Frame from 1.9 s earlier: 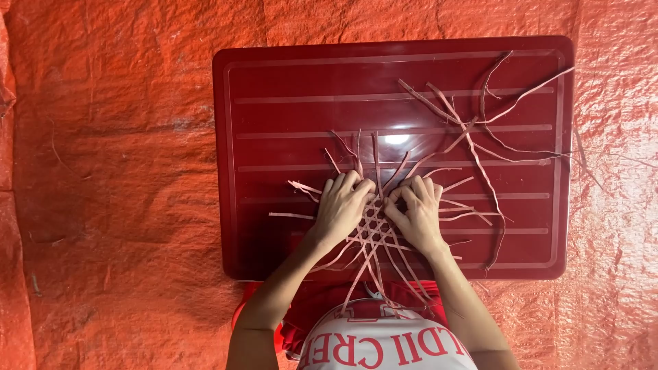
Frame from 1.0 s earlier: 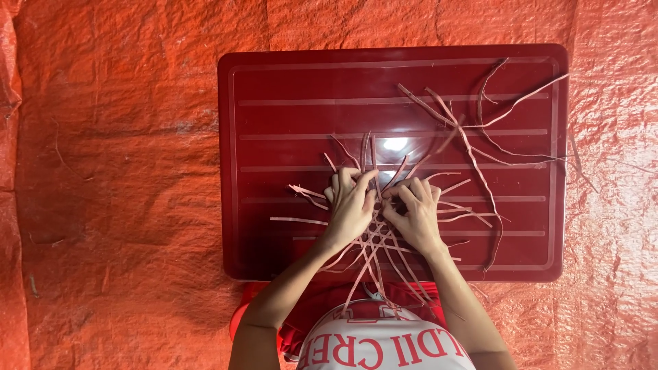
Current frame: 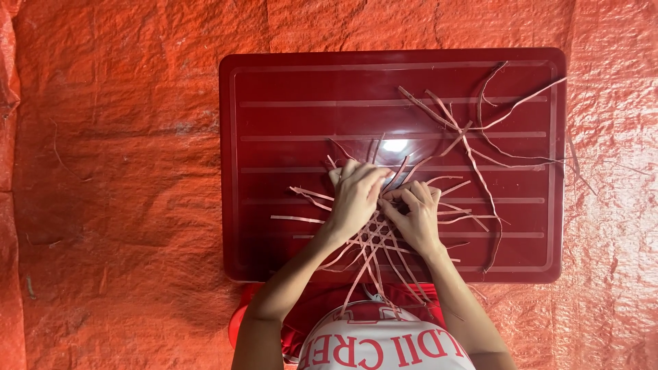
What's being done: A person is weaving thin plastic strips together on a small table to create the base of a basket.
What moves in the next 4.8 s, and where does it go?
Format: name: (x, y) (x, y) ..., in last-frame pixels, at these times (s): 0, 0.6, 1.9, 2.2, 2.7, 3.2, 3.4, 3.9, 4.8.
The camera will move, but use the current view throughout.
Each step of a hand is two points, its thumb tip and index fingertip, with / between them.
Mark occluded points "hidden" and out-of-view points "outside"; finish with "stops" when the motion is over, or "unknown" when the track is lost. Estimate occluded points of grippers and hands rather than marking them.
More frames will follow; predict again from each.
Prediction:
left hand: (382, 178)/(388, 176) (379, 188)/(393, 166) (368, 214)/(373, 201) (363, 213)/(370, 203) (356, 211)/(369, 202) (352, 214)/(369, 210) (354, 211)/(377, 201) (356, 212)/(376, 203) (364, 212)/(380, 200)

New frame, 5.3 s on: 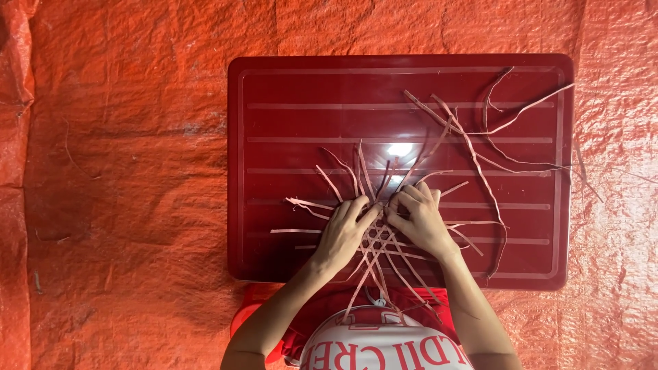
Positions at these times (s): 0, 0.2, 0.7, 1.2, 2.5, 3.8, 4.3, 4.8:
left hand: (363, 218)/(378, 209) (356, 216)/(369, 194) (364, 222)/(370, 210) (354, 225)/(369, 212) (362, 216)/(354, 203) (364, 219)/(364, 206) (363, 218)/(360, 199) (363, 219)/(355, 212)
right hand: (386, 215)/(398, 213) (385, 214)/(396, 213) (385, 215)/(397, 214) (385, 218)/(397, 217) (372, 195)/(371, 197) (373, 205)/(383, 203) stops

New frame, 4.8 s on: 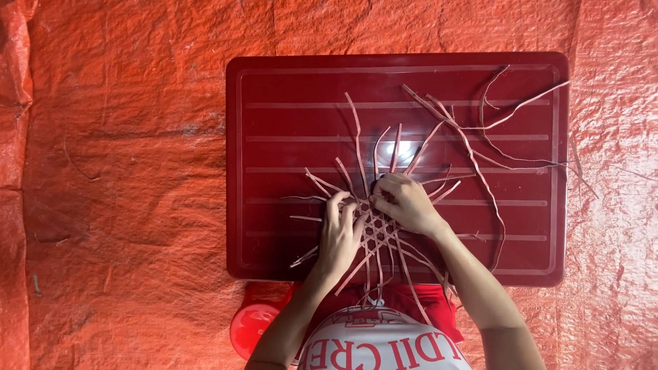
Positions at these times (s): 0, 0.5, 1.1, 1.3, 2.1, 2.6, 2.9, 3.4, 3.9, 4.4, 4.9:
left hand: (364, 215)/(356, 209) (365, 215)/(360, 208) (365, 216)/(363, 204) (363, 215)/(364, 201) (363, 214)/(368, 200) (359, 218)/(365, 196) (367, 211)/(381, 194) (376, 200)/(381, 198) (365, 203)/(370, 205) (367, 197)/(373, 195) (377, 197)/(379, 193)
right hand: (375, 202)/(383, 200) (373, 200)/(381, 198) (369, 197)/(378, 196) (370, 196)/(379, 197) (374, 194)/(381, 196) (378, 194)/(377, 191) (385, 194)/(382, 190) (406, 211)/(400, 208) (389, 208)/(381, 175) (380, 221)/(370, 207) (398, 198)/(398, 187)

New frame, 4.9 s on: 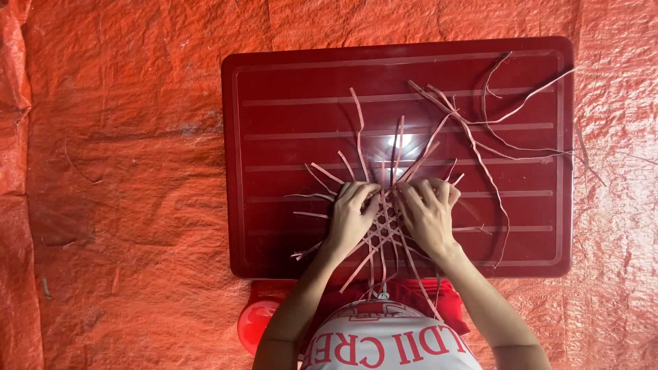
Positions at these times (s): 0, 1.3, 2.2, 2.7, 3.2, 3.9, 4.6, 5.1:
left hand: (377, 196)/(379, 191) (368, 190)/(382, 186) (376, 195)/(377, 184) (381, 184)/(378, 188) (384, 189)/(378, 165) (384, 198)/(394, 189) (383, 197)/(385, 197) (386, 196)/(391, 194)
right hand: (399, 196)/(399, 185) (400, 205)/(407, 208) (391, 194)/(400, 201) (393, 196)/(402, 205) (396, 198)/(404, 208) (405, 196)/(409, 203) (400, 191)/(406, 157) (399, 227)/(396, 223)

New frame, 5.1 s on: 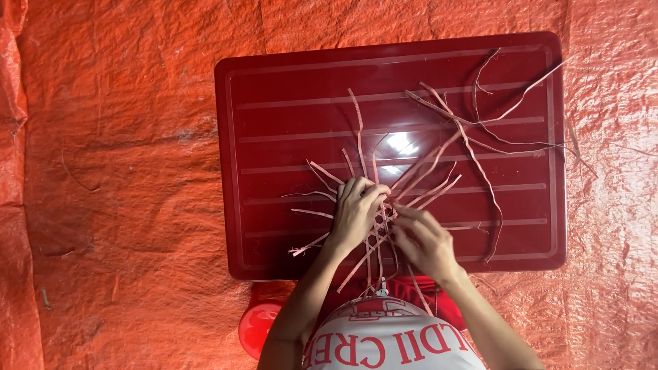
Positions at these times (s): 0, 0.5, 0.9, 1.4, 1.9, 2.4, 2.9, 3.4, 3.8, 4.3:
left hand: (382, 197)/(387, 194) (382, 197)/(386, 195) (391, 222)/(385, 193) (385, 217)/(387, 197) (368, 192)/(375, 180) (389, 190)/(395, 188) (390, 194)/(389, 190) (388, 198)/(401, 194) (393, 204)/(412, 199) (403, 194)/(412, 175)
right hand: (395, 227)/(393, 223) (403, 204)/(407, 200) (400, 200)/(408, 203) (401, 206)/(405, 209) (398, 210)/(403, 211) (399, 207)/(402, 209) (401, 207)/(405, 211) (394, 205)/(405, 210) (391, 209)/(408, 209) (398, 206)/(405, 204)

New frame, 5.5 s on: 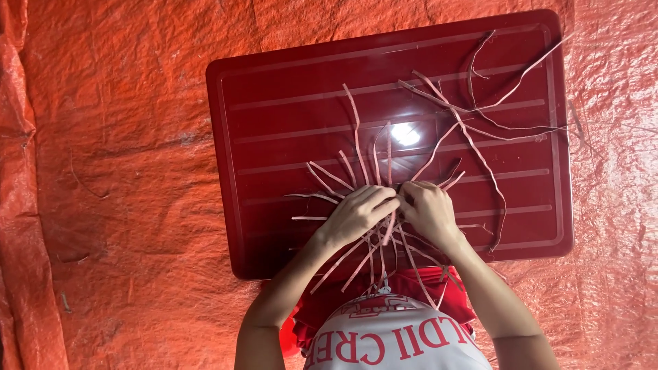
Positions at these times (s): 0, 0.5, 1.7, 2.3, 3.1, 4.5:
pink woven basket base: (379, 220) (379, 217) (376, 193) (368, 216) (365, 216) (362, 219)
left hand: (390, 204)/(398, 201) (390, 181)/(410, 172) (360, 226)/(340, 189) (364, 225)/(352, 204) (360, 227)/(348, 196) (359, 226)/(343, 183)
right hand: (398, 200)/(407, 202) (398, 203)/(406, 202) (393, 162)/(382, 158) (369, 191)/(358, 191) (395, 191)/(387, 186) (355, 197)/(360, 193)

